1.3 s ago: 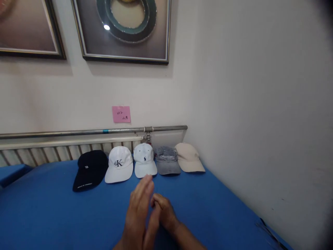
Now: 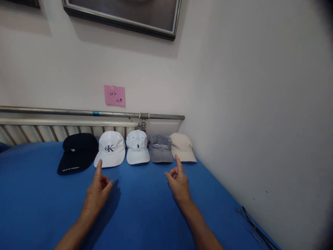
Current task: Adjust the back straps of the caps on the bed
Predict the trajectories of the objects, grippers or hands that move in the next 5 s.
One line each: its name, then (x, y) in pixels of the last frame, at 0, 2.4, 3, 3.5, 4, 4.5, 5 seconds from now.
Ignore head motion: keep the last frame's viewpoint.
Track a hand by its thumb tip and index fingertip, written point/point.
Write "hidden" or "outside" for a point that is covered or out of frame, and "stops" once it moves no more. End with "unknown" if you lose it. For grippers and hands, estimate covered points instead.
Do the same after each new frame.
beige cap: (183, 147) (186, 147) (164, 156) (151, 199) (141, 194) (138, 191) (143, 187)
left hand: (113, 177)/(99, 160) (123, 188)/(123, 178) (125, 182)/(121, 169) (126, 201)/(128, 199) (125, 205)/(123, 208) (130, 211)/(133, 208) (135, 208)/(135, 213)
right hand: (167, 171)/(175, 155) (191, 155)/(188, 155) (177, 167)/(176, 167) (170, 166)/(166, 168) (172, 174)/(171, 172) (147, 197)/(140, 195) (140, 208)/(134, 206)

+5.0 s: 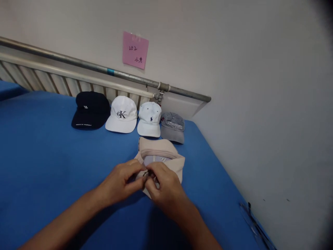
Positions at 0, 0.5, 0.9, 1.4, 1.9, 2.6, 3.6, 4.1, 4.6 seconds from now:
beige cap: (160, 162) (154, 164) (154, 162) (153, 163) (153, 165) (152, 164) (158, 163) (158, 166) (157, 170)
left hand: (146, 177)/(144, 180) (144, 179)/(142, 184) (144, 169)/(144, 176) (144, 171)/(139, 181) (146, 171)/(144, 178) unknown
right hand: (151, 178)/(144, 174) (152, 179)/(146, 176) (150, 177)/(147, 173) (147, 181)/(145, 181) (148, 180)/(151, 179) (158, 173)/(154, 166) (154, 175)/(153, 184) (177, 159)/(172, 161) (186, 160)/(184, 149)

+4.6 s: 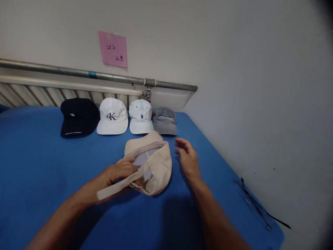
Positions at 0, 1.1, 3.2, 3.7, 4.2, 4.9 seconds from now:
beige cap: (149, 163) (145, 150) hidden hidden hidden hidden
gray cap with lettering: (165, 121) (165, 121) (165, 121) (171, 121) (157, 132) (144, 164)
left hand: (135, 185)/(139, 189) (117, 153)/(124, 150) unknown
right hand: (178, 150)/(175, 140) (167, 155)/(167, 145) (175, 137)/(177, 135) (179, 132)/(183, 130) (174, 136)/(174, 135) (163, 139)/(160, 135)

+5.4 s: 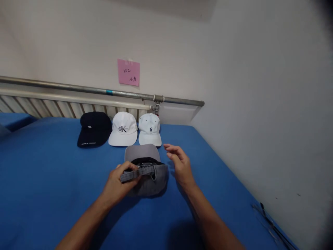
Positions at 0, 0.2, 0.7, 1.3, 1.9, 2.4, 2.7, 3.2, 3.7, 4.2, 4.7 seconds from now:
gray cap with lettering: (147, 171) (142, 167) (145, 171) (143, 173) (143, 174) stops
left hand: (139, 175)/(137, 175) (140, 182)/(139, 178) (143, 184)/(143, 178) (140, 182)/(141, 172) (143, 182)/(142, 174) (140, 183)/(141, 175) (138, 179)/(139, 174) (134, 183)/(138, 181) (137, 189)/(139, 178) (137, 180)/(136, 185) (139, 182)/(136, 186)
right hand: (167, 155)/(167, 151) (148, 184)/(142, 173) (156, 180)/(148, 174) (150, 182)/(146, 180) (149, 182)/(147, 187) (148, 190)/(144, 184) (143, 196)/(139, 186) (143, 193)/(141, 190) (141, 193)/(141, 185) stops

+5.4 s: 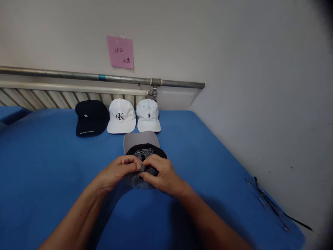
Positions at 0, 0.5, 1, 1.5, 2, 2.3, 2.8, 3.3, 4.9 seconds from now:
gray cap with lettering: (144, 158) (144, 158) (144, 159) (144, 158) (144, 158) (144, 158) (143, 160) (143, 160) (149, 163)
left hand: (142, 166)/(140, 170) (144, 164)/(140, 167) (146, 174)/(146, 168) (144, 175)/(145, 173) (141, 171)/(142, 171) (141, 173)/(143, 171) (140, 173)/(141, 171) (144, 170)/(145, 160) (94, 172)/(100, 170)
right hand: (142, 173)/(140, 168) (147, 168)/(143, 168) (148, 172)/(147, 170) (150, 173)/(149, 172) (148, 170)/(143, 169) (149, 172)/(146, 168) (148, 171)/(147, 168) (148, 168)/(144, 170) (175, 148)/(173, 137)

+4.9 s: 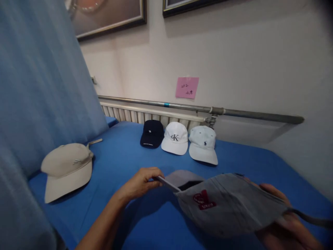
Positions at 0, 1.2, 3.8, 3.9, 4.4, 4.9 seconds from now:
gray cap with lettering: (226, 203) (101, 157) (120, 160) stops
pale blue cap with polo logo: (203, 144) (203, 144) (207, 200) (205, 197) (208, 199) (209, 199)
left hand: (162, 183)/(166, 184) (98, 171)/(97, 170) (193, 190)/(195, 191) (191, 185)/(192, 186) (199, 196)/(205, 199) (200, 186)/(203, 189)
right hand: (258, 201)/(251, 184) (223, 192)/(218, 184) (236, 173)/(227, 169) (241, 173)/(232, 170) (225, 225)/(218, 208) (216, 203)/(212, 199)

